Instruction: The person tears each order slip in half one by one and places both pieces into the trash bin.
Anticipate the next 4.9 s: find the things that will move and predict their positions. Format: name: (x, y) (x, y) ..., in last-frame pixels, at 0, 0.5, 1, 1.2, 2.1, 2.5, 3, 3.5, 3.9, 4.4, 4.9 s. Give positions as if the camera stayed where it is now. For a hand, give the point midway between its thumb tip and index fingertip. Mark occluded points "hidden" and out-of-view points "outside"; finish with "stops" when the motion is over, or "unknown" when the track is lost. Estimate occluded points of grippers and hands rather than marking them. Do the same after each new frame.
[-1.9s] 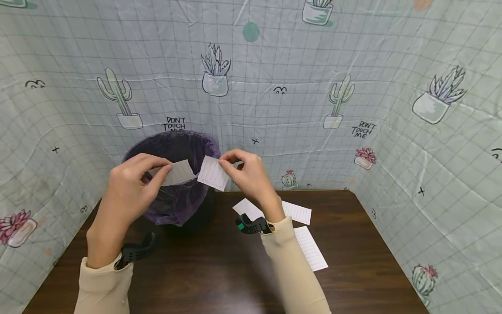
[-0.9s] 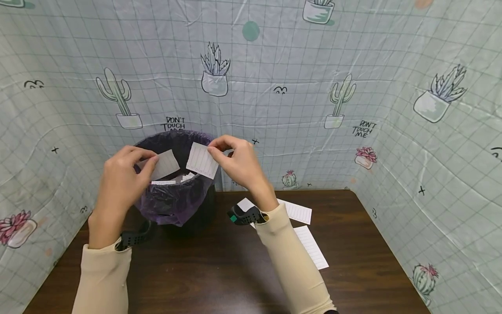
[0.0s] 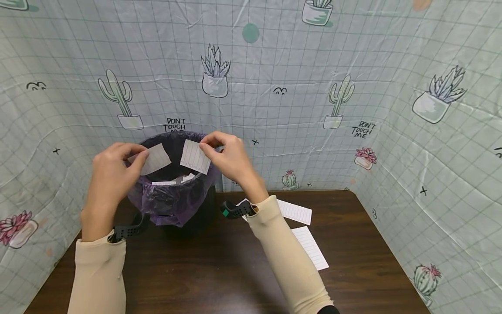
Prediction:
torn half of lined order slip: (154, 160) (159, 173) hidden hidden hidden hidden hidden hidden hidden hidden hidden
white lined order slip: (249, 211) (249, 211) (249, 211) (249, 211) (249, 211) (249, 211) (249, 211) (249, 211) (249, 211) (251, 212) (251, 224)
left hand: (150, 152) (153, 149) (155, 152) (155, 152) (172, 157) (184, 165) (204, 197) (215, 212) (221, 217) (223, 222) (225, 222)
right hand: (204, 146) (201, 144) (199, 143) (198, 145) (206, 147) (235, 162) (258, 184) (264, 196) (262, 206) (258, 212) (258, 226)

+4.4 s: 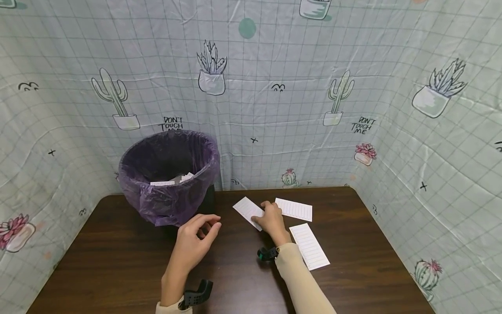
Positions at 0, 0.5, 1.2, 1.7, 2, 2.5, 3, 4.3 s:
white lined order slip: (251, 214) (252, 225) (253, 228) (254, 231) (255, 228) (249, 233) (243, 243) (242, 243)
left hand: (222, 221) (224, 222) (223, 223) (225, 224) (227, 224) (232, 226) (237, 229) (241, 234)
right hand: (258, 211) (258, 224) (260, 225) (260, 229) (260, 229) (258, 227) (249, 233) (246, 232)

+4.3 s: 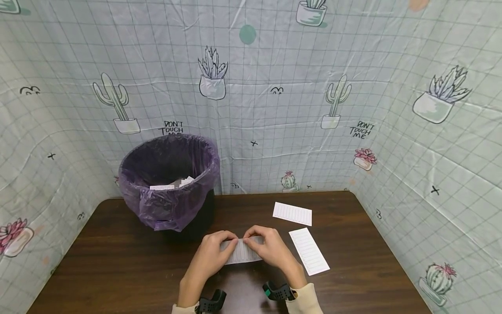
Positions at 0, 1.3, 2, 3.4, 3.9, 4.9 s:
left hand: (240, 240) (238, 241) (236, 239) (231, 238) (227, 236) (221, 234)
right hand: (246, 238) (243, 242) (248, 236) (255, 234) (257, 233) (263, 233)

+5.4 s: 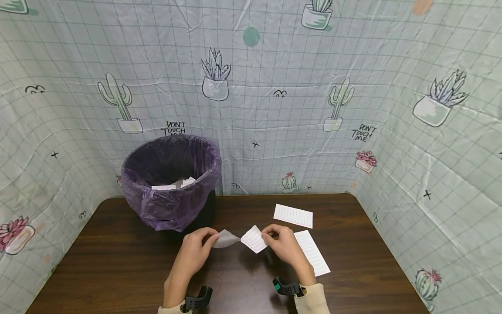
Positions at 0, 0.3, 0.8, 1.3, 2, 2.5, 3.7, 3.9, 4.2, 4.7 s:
torn half of lined order slip: (225, 239) (226, 238) (224, 241) (223, 241) (223, 243) (227, 244) (212, 222) (211, 214) (195, 190) (167, 171)
torn half of lined order slip: (254, 239) (255, 238) (258, 242) (260, 242) (260, 241) (256, 242) (237, 207) (233, 195) (222, 177) (208, 155)
left hand: (221, 234) (220, 234) (219, 234) (217, 234) (219, 235) (224, 236) (210, 214) (207, 204) (189, 183) (158, 163)
right hand: (264, 234) (265, 234) (267, 233) (270, 232) (270, 231) (265, 230) (245, 196) (241, 184) (231, 165) (220, 144)

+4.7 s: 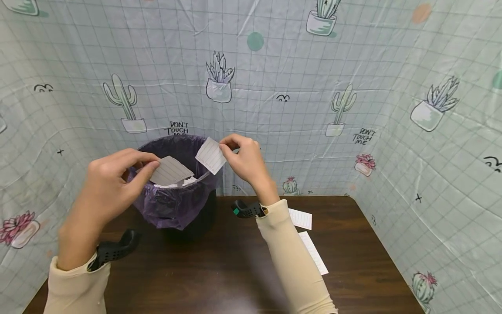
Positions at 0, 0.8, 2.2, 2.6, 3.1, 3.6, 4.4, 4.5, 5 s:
torn half of lined order slip: (171, 172) (160, 162) hidden hidden hidden hidden hidden hidden hidden
torn half of lined order slip: (211, 156) (198, 157) hidden hidden hidden hidden hidden hidden hidden
white lined order slip: (313, 253) (313, 253) (313, 253) (313, 253) (302, 256) (310, 257) (285, 252) (278, 253) (268, 254)
left hand: (162, 164) (152, 154) (161, 162) (195, 187) (225, 217) (233, 234) (241, 237) stops
right hand: (223, 146) (210, 150) (253, 187) (272, 206) (294, 226) (311, 243) (285, 243) (276, 243) (273, 243)

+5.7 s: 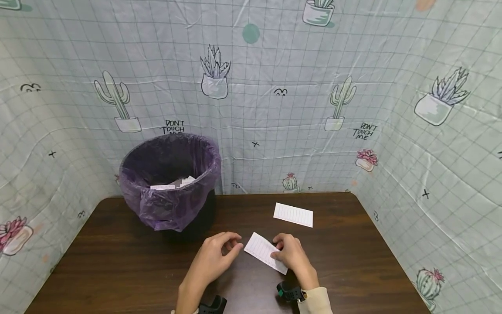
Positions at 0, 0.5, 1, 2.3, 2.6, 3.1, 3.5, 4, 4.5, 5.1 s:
white lined order slip: (267, 253) (258, 259) (253, 259) (250, 262) (249, 262) (248, 262) (247, 259) stops
right hand: (274, 247) (266, 250) (258, 246) (249, 248) (248, 248) (248, 248) (251, 244) (257, 240) stops

